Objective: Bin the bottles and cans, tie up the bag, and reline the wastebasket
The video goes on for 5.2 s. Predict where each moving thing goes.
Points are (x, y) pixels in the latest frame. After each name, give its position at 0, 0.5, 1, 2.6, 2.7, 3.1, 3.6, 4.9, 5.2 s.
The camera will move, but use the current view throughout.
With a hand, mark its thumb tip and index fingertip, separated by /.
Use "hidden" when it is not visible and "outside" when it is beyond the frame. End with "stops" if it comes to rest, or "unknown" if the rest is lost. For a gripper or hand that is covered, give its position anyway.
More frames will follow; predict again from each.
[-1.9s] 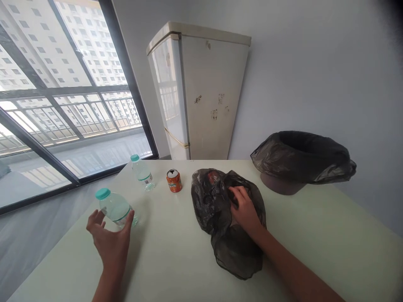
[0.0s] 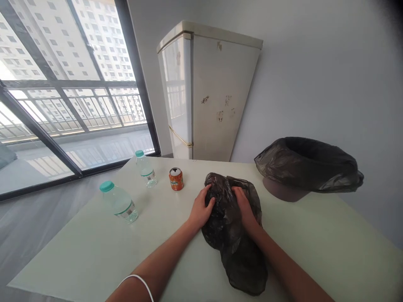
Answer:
black plastic bag: (233, 228) (236, 229) (236, 230) (239, 213) (239, 216) (238, 228) (242, 233) (233, 234) (232, 234)
left hand: (213, 198)/(212, 186) (215, 201)/(216, 199) (215, 202)/(215, 200) (208, 201)/(211, 192) unknown
right hand: (231, 199)/(227, 192) (232, 195)/(230, 197) (232, 195)/(231, 190) (158, 216)/(163, 192) (173, 210)/(174, 192) (251, 205)/(256, 213) (236, 187)/(233, 174) unknown

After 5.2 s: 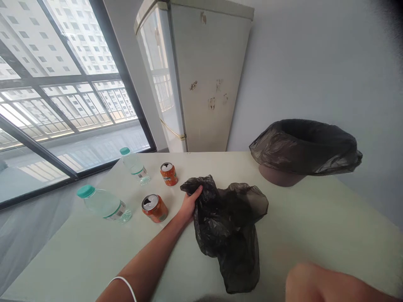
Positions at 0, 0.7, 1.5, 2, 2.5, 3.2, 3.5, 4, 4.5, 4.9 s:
black plastic bag: (228, 225) (216, 234) (232, 192) (227, 185) (199, 191) (196, 190) (201, 197) (211, 189) (211, 199) (209, 208)
left hand: (201, 185)/(204, 185) (200, 187)/(208, 204) (215, 226)/(214, 227) (208, 208)/(205, 222) (190, 177)/(203, 189) (201, 189)/(202, 192) (209, 204)/(208, 205) (211, 203)/(212, 205) (210, 202)/(215, 209) (210, 203)/(215, 205)

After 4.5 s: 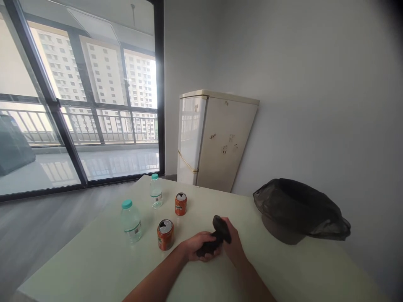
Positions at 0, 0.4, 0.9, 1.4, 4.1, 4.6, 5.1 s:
black plastic bag: (217, 236) (213, 245) (214, 253) (214, 248) hidden (320, 292) (320, 292)
left hand: (216, 237)/(219, 247) (216, 239)/(219, 244) (212, 245)/(222, 255) (218, 262)/(216, 258) (216, 268)/(201, 258) stops
right hand: (217, 228)/(217, 229) (217, 241)/(211, 236) (218, 237)/(218, 246) (212, 250)/(212, 245) unknown

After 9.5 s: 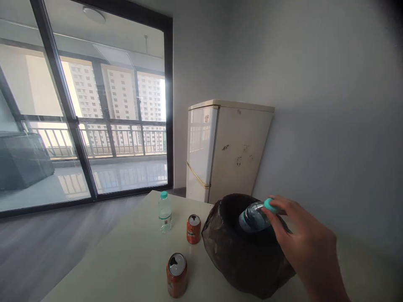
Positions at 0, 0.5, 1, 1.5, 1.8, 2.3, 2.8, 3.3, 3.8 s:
clear bottle with teal cap: (255, 217) (260, 224) (260, 238) (257, 230) (258, 229) (261, 232) hidden hidden hidden
clear bottle with teal cap: (165, 212) (165, 212) (165, 212) (167, 213) (167, 213) (163, 202) (229, 206) (268, 212) (248, 213)
right hand: (269, 207)/(270, 204) (261, 215)/(262, 216) (255, 217)/(260, 230) (257, 214)/(257, 226) (259, 213)/(255, 222) (268, 209)/(261, 211) (240, 234)/(239, 201) (263, 219)/(279, 204) (243, 212)/(248, 209)

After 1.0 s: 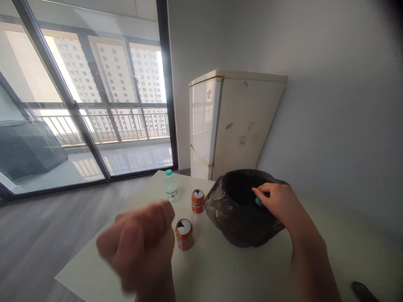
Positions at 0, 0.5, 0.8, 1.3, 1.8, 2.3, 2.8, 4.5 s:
clear bottle with teal cap: (171, 187) (172, 188) (172, 188) (167, 178) (227, 174) (266, 180) (247, 185) (278, 205)
left hand: (143, 225)/(139, 258) (169, 174)/(167, 168) (172, 178)/(173, 171) (165, 171)/(164, 167) (229, 196)/(235, 191) (273, 237)/(265, 200) (218, 201)/(214, 235) (194, 227)/(199, 214)
right hand: (253, 189)/(258, 200) (256, 186)/(255, 196) (257, 186)/(254, 194) (266, 181)/(260, 183) (237, 199)/(238, 171) (260, 186)/(277, 173) (242, 184)/(247, 182) (284, 185)/(277, 186)

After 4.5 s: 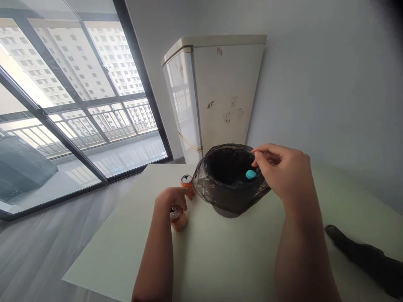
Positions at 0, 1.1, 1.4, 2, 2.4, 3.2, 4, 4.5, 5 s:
orange soda can: (188, 185) (190, 187) (185, 166) (201, 167) (203, 169) (221, 161) (216, 168) (219, 174) (218, 176)
left hand: (186, 210)/(190, 198) (192, 187)/(194, 185) (186, 166)/(180, 153) (201, 166)/(194, 155) (206, 170)/(200, 156) (189, 159)/(184, 153) stops
right hand: (259, 155)/(253, 158) (254, 156)/(248, 159) (245, 158)/(241, 161) (209, 177)/(206, 156) (211, 179)/(202, 159) (221, 169)/(223, 145) (215, 175)/(218, 154) (216, 174)/(217, 157) (216, 174)/(213, 162)

